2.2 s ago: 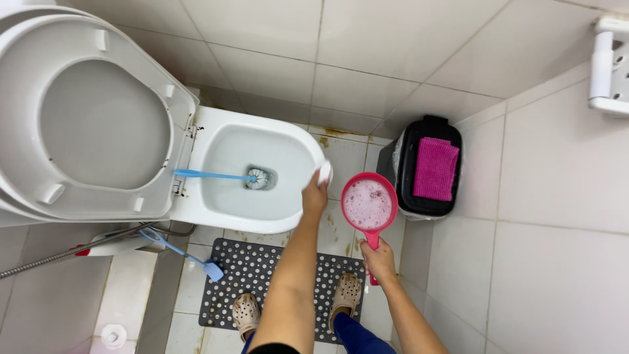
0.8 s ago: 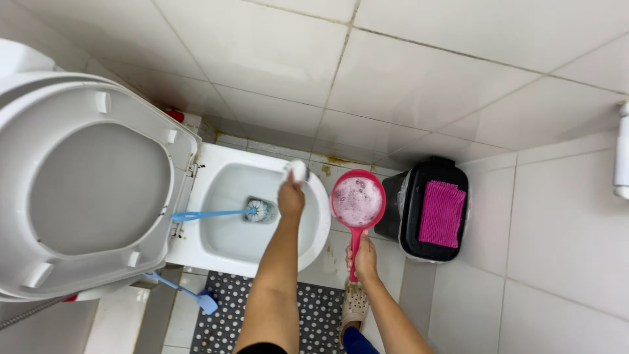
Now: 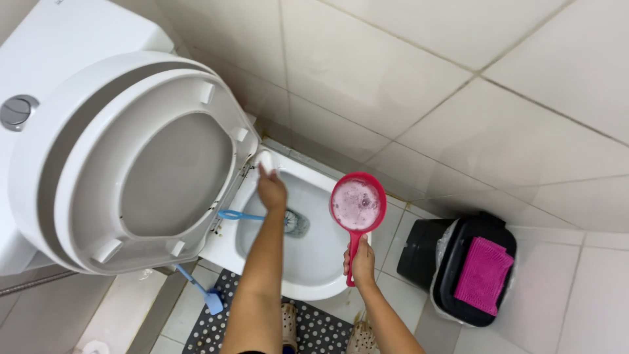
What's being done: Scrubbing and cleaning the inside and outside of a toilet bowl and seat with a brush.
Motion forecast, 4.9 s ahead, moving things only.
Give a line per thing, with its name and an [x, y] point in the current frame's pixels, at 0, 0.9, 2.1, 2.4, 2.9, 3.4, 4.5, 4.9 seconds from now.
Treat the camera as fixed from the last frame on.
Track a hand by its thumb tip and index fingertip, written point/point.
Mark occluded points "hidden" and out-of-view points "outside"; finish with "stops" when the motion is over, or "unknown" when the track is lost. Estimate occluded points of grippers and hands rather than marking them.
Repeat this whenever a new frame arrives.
pink plastic water dipper: [358, 206] [329, 187] [320, 194] [334, 203] [369, 229] [377, 261] [217, 253] [234, 235]
white scrub brush with dark bristles: [266, 163] [252, 168] [258, 162] [272, 158] [334, 203] [326, 266] [177, 253] [194, 237]
left hand: [279, 176]/[267, 167] [261, 177]/[252, 167] [262, 167]/[251, 158] [271, 165]/[262, 156] [329, 209]/[326, 195] [333, 276]/[337, 260] [192, 258]/[186, 239] [198, 246]/[191, 229]
right hand: [366, 235]/[349, 248] [339, 210]/[328, 229] [333, 219]/[331, 240] [347, 230]/[344, 250] [374, 260]/[377, 270] [381, 295]/[378, 307] [221, 289]/[233, 295] [236, 268]/[245, 278]

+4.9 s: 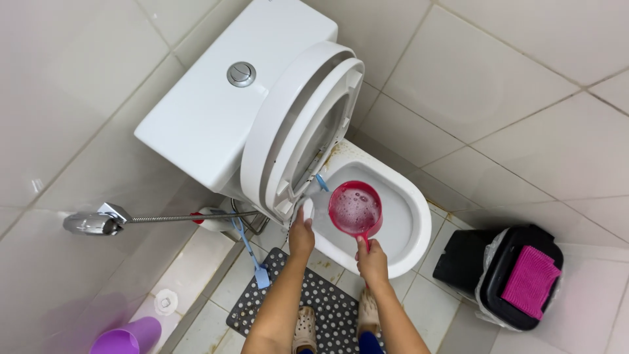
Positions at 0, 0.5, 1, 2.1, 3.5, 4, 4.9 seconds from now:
pink plastic water dipper: [356, 210] [384, 177] [415, 151] [411, 127] [451, 113] [464, 112] [473, 107]
white scrub brush with dark bristles: [305, 212] [342, 178] [340, 167] [349, 154] [367, 122] [371, 78] [342, 127]
left hand: [309, 221]/[302, 206] [341, 179]/[337, 171] [351, 168]/[345, 165] [360, 153]/[355, 150] [380, 119]/[377, 120] [390, 77]/[383, 74] [358, 133]/[353, 125]
right hand: [359, 239]/[361, 250] [394, 200]/[393, 213] [425, 175]/[424, 189] [420, 151]/[421, 164] [465, 143]/[460, 158] [480, 143]/[474, 160] [488, 142]/[483, 160]

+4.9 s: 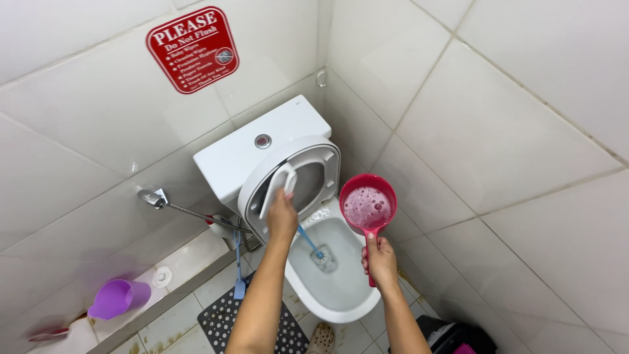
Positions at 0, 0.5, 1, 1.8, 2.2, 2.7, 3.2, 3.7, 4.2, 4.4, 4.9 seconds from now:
pink plastic water dipper: [369, 205] [301, 211] [264, 219] [279, 238] [287, 229] [315, 225] [316, 231] [316, 234] [305, 232] [304, 230] [322, 218]
white scrub brush with dark bristles: [277, 191] [254, 195] [227, 225] [242, 241] [250, 229] [295, 202] [270, 235] [265, 236] [277, 224] [273, 230] [283, 228]
left hand: [287, 198]/[287, 192] [266, 204]/[266, 203] [234, 233]/[237, 229] [251, 246]/[250, 244] [257, 237]/[257, 233] [301, 206]/[301, 207] [277, 240]/[275, 241] [271, 240]/[270, 238] [283, 228]/[282, 227] [279, 235]/[279, 232] [291, 229]/[288, 224]
right hand: [371, 232]/[369, 244] [306, 240]/[308, 253] [260, 253]/[269, 260] [273, 265]/[280, 270] [283, 254]/[286, 262] [309, 249]/[310, 258] [309, 253]/[308, 262] [310, 254]/[309, 263] [300, 256]/[300, 264] [298, 253]/[299, 261] [311, 239]/[314, 244]

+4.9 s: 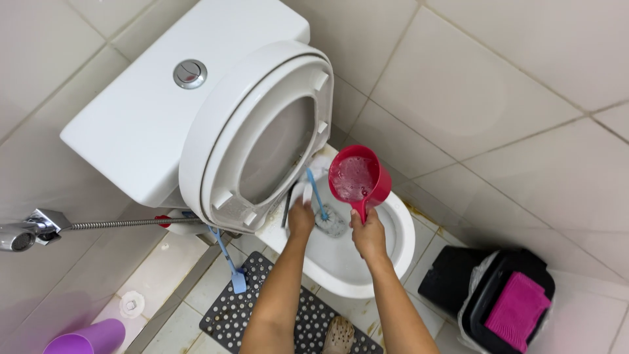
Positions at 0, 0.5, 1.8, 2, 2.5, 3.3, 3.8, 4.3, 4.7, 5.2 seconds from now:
pink plastic water dipper: [359, 178] [363, 195] [413, 327] [445, 325] [478, 264] [461, 175] [463, 175] [519, 230] [606, 279] [580, 283]
white scrub brush with dark bristles: [297, 201] [295, 200] [360, 291] [385, 287] [408, 214] [358, 155] [381, 171] [446, 203] [524, 245] [566, 277]
left hand: [307, 200]/[302, 194] [305, 202]/[301, 193] [360, 296]/[354, 281] [382, 292]/[377, 277] [414, 222]/[409, 212] [365, 165]/[358, 159] [379, 176]/[376, 168] [451, 208]/[451, 199] [527, 245]/[522, 234] [565, 278]/[572, 268]
right hand: [353, 212]/[356, 216] [358, 227]/[361, 230] outside [425, 352]/outside [463, 295]/[463, 299] [443, 206]/[443, 215] [443, 205]/[440, 214] [506, 260]/[490, 264] [586, 309]/[560, 308] [551, 309]/[533, 308]

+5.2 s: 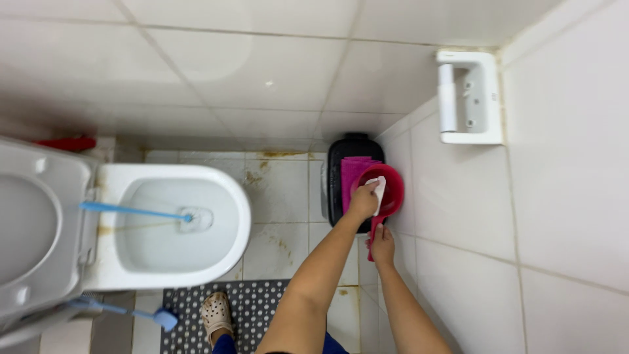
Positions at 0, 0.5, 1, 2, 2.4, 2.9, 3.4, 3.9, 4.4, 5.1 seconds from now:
pink plastic water dipper: [384, 193] [367, 218] stops
white scrub brush with dark bristles: [375, 193] [369, 219] stops
blue toilet brush with round white head: [139, 211] [139, 211] [161, 224] [195, 242] [190, 235] [202, 236] [181, 251] [180, 225] [193, 239] [189, 232]
left hand: [372, 195]/[377, 182] [244, 225]/[247, 220] [140, 223]/[139, 213] [184, 260]/[191, 261] [196, 245]/[191, 244] [207, 233]/[208, 234] [156, 279]/[162, 263] [183, 244]/[185, 241] [199, 246]/[203, 246] [188, 256]/[197, 251]
right hand: [379, 224]/[371, 230] [302, 253]/[309, 238] [157, 268]/[160, 256] [199, 257]/[197, 252] [209, 254]/[207, 251] [218, 247]/[216, 243] [209, 246]/[207, 242] [199, 240]/[196, 237] [206, 237]/[203, 234] [197, 254]/[194, 250]

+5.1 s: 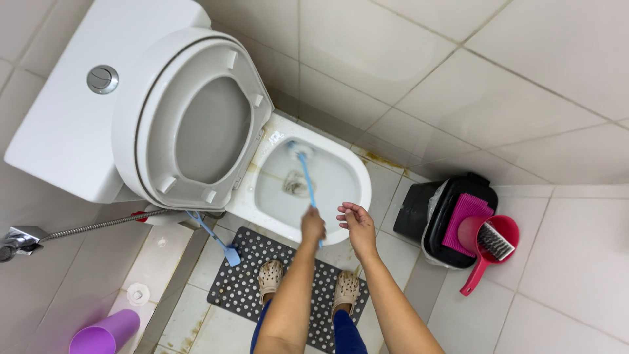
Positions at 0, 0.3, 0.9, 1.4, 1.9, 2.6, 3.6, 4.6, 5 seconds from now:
blue toilet brush with round white head: [310, 188] [313, 189] [279, 212] [305, 226] [284, 195] [283, 215] [285, 196] [303, 192] [304, 185]
left hand: [315, 208]/[319, 207] [314, 212]/[317, 217] [267, 231]/[265, 229] [288, 246]/[288, 248] [286, 223]/[290, 227] [286, 226]/[290, 229] [290, 210]/[289, 210] [308, 221]/[306, 221] [315, 207]/[316, 210]
right hand: [348, 210]/[343, 205] [357, 212]/[352, 207] [356, 215]/[352, 209] [332, 218]/[329, 212] [331, 214]/[328, 207] [328, 211]/[324, 206] [336, 199]/[333, 194] [342, 215]/[337, 209] [348, 215]/[345, 209]

